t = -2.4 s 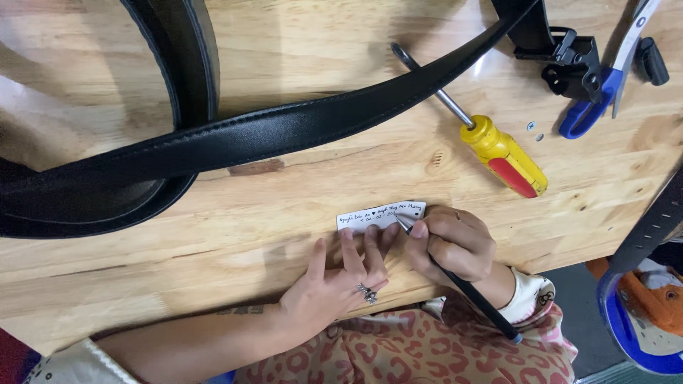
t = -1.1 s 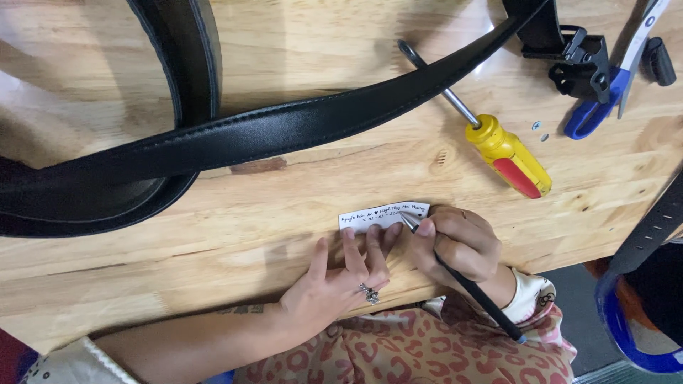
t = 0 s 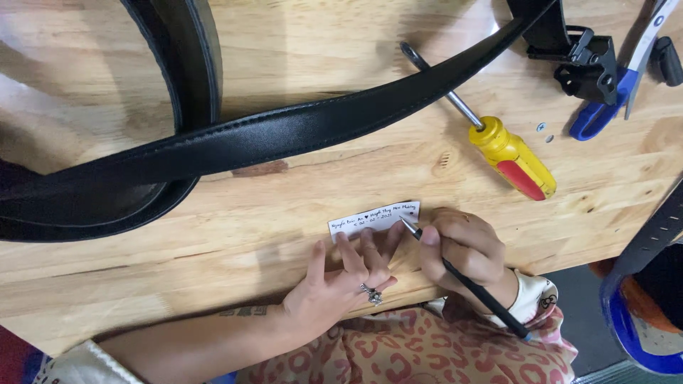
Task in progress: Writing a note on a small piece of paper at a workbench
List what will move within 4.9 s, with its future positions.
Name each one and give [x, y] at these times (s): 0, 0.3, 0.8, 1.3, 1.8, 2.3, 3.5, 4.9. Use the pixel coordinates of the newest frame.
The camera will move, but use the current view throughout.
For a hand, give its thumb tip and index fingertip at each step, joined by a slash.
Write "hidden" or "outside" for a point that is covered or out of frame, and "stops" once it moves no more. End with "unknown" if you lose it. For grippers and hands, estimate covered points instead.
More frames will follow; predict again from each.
small white paper note: [374, 220] [373, 219] [373, 220] [375, 220] [375, 220] [387, 213] [416, 311] [412, 330]
black pen with silver tip: [466, 281] [460, 282] [455, 284] [457, 285] [541, 249] [551, 256] [587, 311] [515, 300]
left hand: [398, 279]/[399, 231] [400, 278]/[396, 227] [356, 248]/[383, 230] [363, 259]/[389, 231] [399, 298]/[396, 235] [396, 308]/[400, 244] [389, 315]/[378, 312] [393, 383]/outside
right hand: [427, 232]/[451, 254] [419, 231]/[445, 254] [415, 232]/[439, 254] [417, 235]/[444, 258] [539, 220]/[524, 224] [586, 241]/[528, 231] [601, 284]/[573, 272] [442, 290]/[468, 273]

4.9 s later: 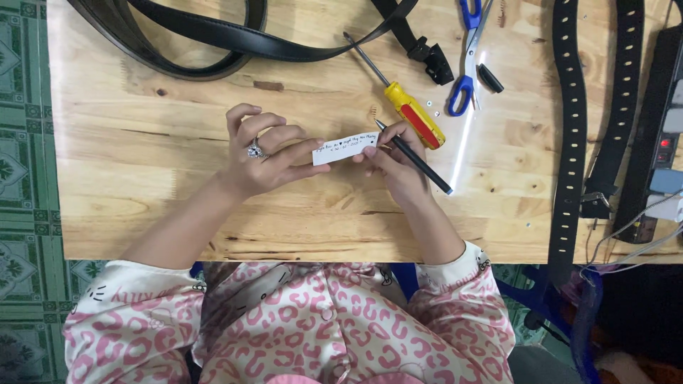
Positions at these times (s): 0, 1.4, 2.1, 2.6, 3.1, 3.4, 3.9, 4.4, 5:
small white paper note: [345, 147] [346, 150] [346, 167] [344, 176] [348, 160] [347, 160] [345, 161] [325, 141] [332, 149]
black pen with silver tip: [413, 157] [415, 169] [417, 163] [412, 164] [422, 167] [421, 169] [417, 173] [387, 168] [506, 111]
left hand: [329, 162]/[321, 143] [329, 153]/[319, 135] [328, 163]/[324, 145] [331, 171]/[325, 145] [327, 154]/[320, 136] [324, 154]/[316, 140] [321, 155]/[316, 141] [303, 136]/[295, 121] [324, 162]/[316, 129]
right hand: [368, 148]/[383, 139] [370, 149]/[387, 152] [374, 160]/[392, 157] [368, 165]/[385, 158] [375, 157]/[397, 156] [372, 155]/[393, 156] [369, 158]/[389, 159] [366, 148]/[370, 125] [491, 90]/[509, 97]

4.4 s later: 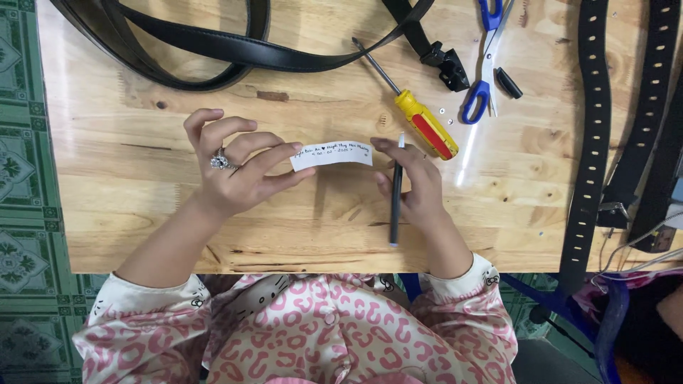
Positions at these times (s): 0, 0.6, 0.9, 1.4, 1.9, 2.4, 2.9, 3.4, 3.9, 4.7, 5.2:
black pen with silver tip: [397, 191] [525, 121] [542, 131] [393, 238] [431, 233] [415, 226] [383, 243] [436, 179] [457, 166] [412, 177] [441, 169]
black pen cap: [508, 83] [509, 85] [538, 88] [347, 222] [335, 219] [342, 235] [335, 248] [305, 137] [315, 142] stops
left hand: [308, 161]/[299, 147] [330, 183]/[322, 148] [326, 199]/[318, 137] [335, 220]/[339, 216] [327, 198]/[328, 207] [337, 211]/[338, 221] [334, 238]/[332, 230] [305, 135]/[294, 124] [314, 167]/[308, 145] [318, 164]/[313, 145] [328, 178]/[329, 148]
right hand: [375, 169]/[380, 144] [510, 98]/[529, 107] [526, 105]/[543, 124] [349, 231]/[363, 238] [430, 237]/[404, 229] [401, 223]/[383, 223] [365, 257]/[359, 241] [445, 171]/[418, 180] [462, 155]/[444, 156] [401, 174]/[388, 171] [442, 165]/[433, 157]

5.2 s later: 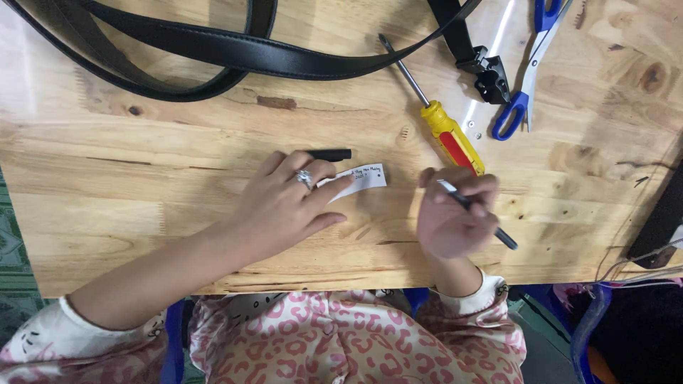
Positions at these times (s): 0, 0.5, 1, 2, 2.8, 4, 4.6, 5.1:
small white paper note: [353, 179] [359, 177] [368, 178] [362, 180] stops
black pen with silver tip: [477, 213] [488, 204] [461, 188] [454, 187] [461, 185] [426, 201] [437, 196] [444, 190]
left hand: [345, 215]/[348, 180] [368, 202]/[366, 158] [386, 248]/[381, 195] [379, 254]/[388, 197] [372, 265]/[389, 200] [376, 259]/[391, 202] [362, 249]/[382, 199] [363, 245]/[384, 195]
right hand: [479, 208]/[468, 197] [483, 194]/[476, 188] [441, 168]/[446, 169] [432, 168]/[438, 168] [443, 164]/[445, 163] [396, 175]/[410, 183] [409, 171]/[417, 185] [425, 166]/[427, 179]

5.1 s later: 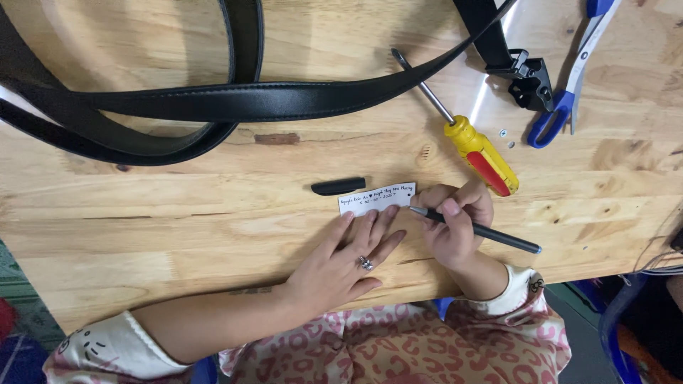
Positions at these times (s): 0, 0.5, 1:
black pen with silver tip: [474, 228] [443, 250] [436, 255]
right hand: [450, 202]/[453, 213] [401, 209]/[424, 236] [399, 211]/[426, 239]

